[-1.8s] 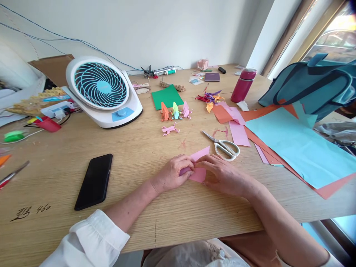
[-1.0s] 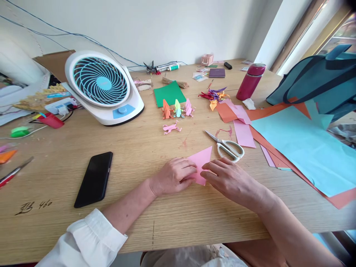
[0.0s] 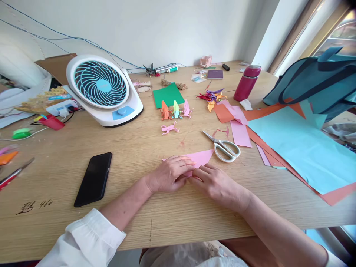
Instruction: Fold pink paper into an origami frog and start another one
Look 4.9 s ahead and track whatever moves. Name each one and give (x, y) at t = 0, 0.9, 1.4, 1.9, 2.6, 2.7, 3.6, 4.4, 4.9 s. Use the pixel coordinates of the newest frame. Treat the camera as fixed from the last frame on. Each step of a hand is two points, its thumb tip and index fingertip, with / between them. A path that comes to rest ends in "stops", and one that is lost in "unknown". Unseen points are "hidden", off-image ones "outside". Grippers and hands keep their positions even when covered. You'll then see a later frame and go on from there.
folded pink paper: (195, 161) (184, 170) (184, 174) (183, 174) (185, 177) (185, 177) (191, 182) stops
left hand: (189, 177)/(199, 171) (190, 193)/(196, 174) (178, 172)/(187, 167) (165, 155)/(176, 151) (169, 157)/(173, 157) (170, 158)/(173, 158) (186, 179)/(190, 174) (191, 191)/(194, 184) (190, 189)/(195, 190)
right hand: (195, 183)/(194, 185) (198, 175)/(193, 170) (200, 173)/(196, 169) (198, 182)/(188, 170) (198, 181)/(189, 169) (197, 185)/(188, 170) (197, 192)/(187, 172) (210, 190)/(205, 188) (212, 187)/(205, 188)

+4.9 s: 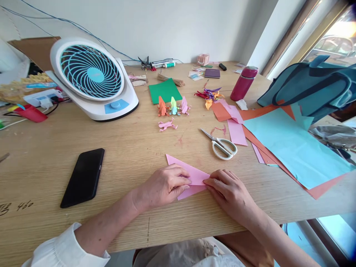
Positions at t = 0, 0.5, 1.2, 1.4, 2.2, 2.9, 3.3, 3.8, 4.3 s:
folded pink paper: (190, 177) (190, 181) (190, 181) (190, 182) (191, 183) (192, 197) (194, 178) (192, 182) (186, 175)
left hand: (189, 186)/(194, 187) (186, 171)/(182, 178) (183, 166)/(181, 170) (183, 165)/(183, 169) (194, 176)/(188, 171) (202, 190)/(201, 188) (191, 171)/(199, 170) (200, 171)/(203, 171) (207, 166)/(216, 163)
right hand: (211, 184)/(204, 185) (213, 179)/(212, 184) (211, 175)/(215, 181) (211, 175)/(213, 179) (211, 181)/(211, 180) (214, 185)/(212, 186) (207, 165)/(205, 158) (207, 168)/(203, 165) (211, 164)/(208, 164)

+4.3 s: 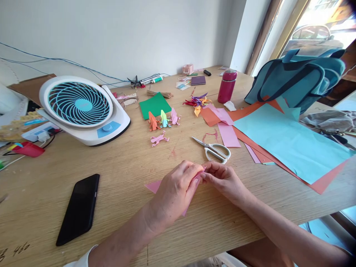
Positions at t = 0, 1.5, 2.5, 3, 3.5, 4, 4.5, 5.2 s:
folded pink paper: (178, 191) (164, 179) (161, 179) (161, 179) (161, 179) (160, 181) (176, 186) (178, 184)
left hand: (198, 178)/(206, 174) (196, 175)/(201, 176) (194, 174)/(196, 178) (195, 174)/(198, 177) (195, 175)/(199, 178) (194, 175)/(196, 179) (190, 174)/(191, 178) (197, 172)/(195, 174)
right hand: (201, 176)/(200, 176) (199, 174)/(194, 176) (197, 175)/(196, 178) (196, 174)/(196, 179) (197, 175)/(195, 180) (198, 175)/(196, 180) (201, 172)/(198, 177) (207, 167)/(204, 175)

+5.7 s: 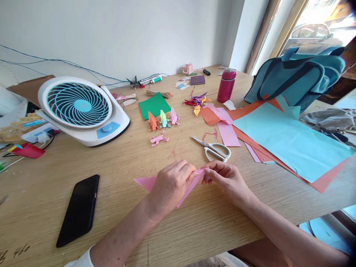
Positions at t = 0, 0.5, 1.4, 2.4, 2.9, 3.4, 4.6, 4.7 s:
folded pink paper: (178, 185) (180, 184) (179, 186) (185, 195) (185, 195) (187, 190) (190, 179) (190, 179)
left hand: (197, 172)/(194, 178) (199, 174)/(196, 180) (198, 174)/(195, 178) (200, 176)/(197, 181) (200, 175)/(196, 181) (197, 176)/(194, 175) (191, 169)/(192, 168) (191, 169)/(189, 175)
right hand: (204, 169)/(203, 175) (202, 174)/(204, 176) (204, 170)/(203, 178) (201, 173)/(203, 179) (204, 169)/(203, 182) (205, 169)/(207, 174) (212, 165)/(213, 169) (211, 165)/(212, 170)

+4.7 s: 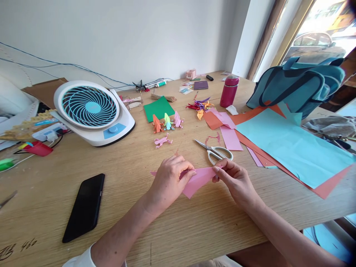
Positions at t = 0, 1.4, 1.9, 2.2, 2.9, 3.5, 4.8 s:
folded pink paper: (194, 180) (183, 195) (182, 186) (181, 187) stops
left hand: (194, 171)/(193, 176) (193, 184)/(192, 182) (183, 199)/(192, 189) (181, 195)/(191, 185) (172, 180)/(173, 170) (170, 181)/(174, 171) (172, 178)/(176, 179)
right hand: (214, 167)/(216, 172) (206, 191)/(191, 190) (204, 190)/(196, 196) (204, 190)/(191, 190) (205, 190)/(189, 186) (201, 191)/(187, 184) (199, 191)/(188, 185)

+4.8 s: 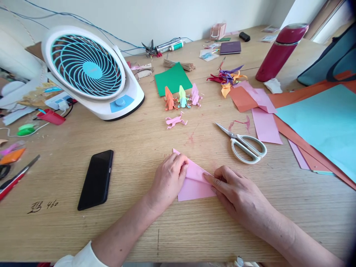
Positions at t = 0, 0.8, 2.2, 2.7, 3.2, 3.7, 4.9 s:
folded pink paper: (192, 180) (193, 177) (197, 177) (200, 177) (198, 177) (198, 176) (193, 178)
left hand: (184, 165)/(188, 168) (195, 185)/(203, 174) (194, 192)/(213, 182) (193, 190)/(212, 183) (195, 193)/(217, 183) (199, 195)/(218, 184) (190, 191)/(203, 182)
right hand: (215, 186)/(202, 177) (216, 185)/(206, 184) (243, 193)/(221, 198) (267, 200)/(246, 203) (236, 197)/(217, 195) (236, 200)/(219, 197) (214, 182)/(194, 179)

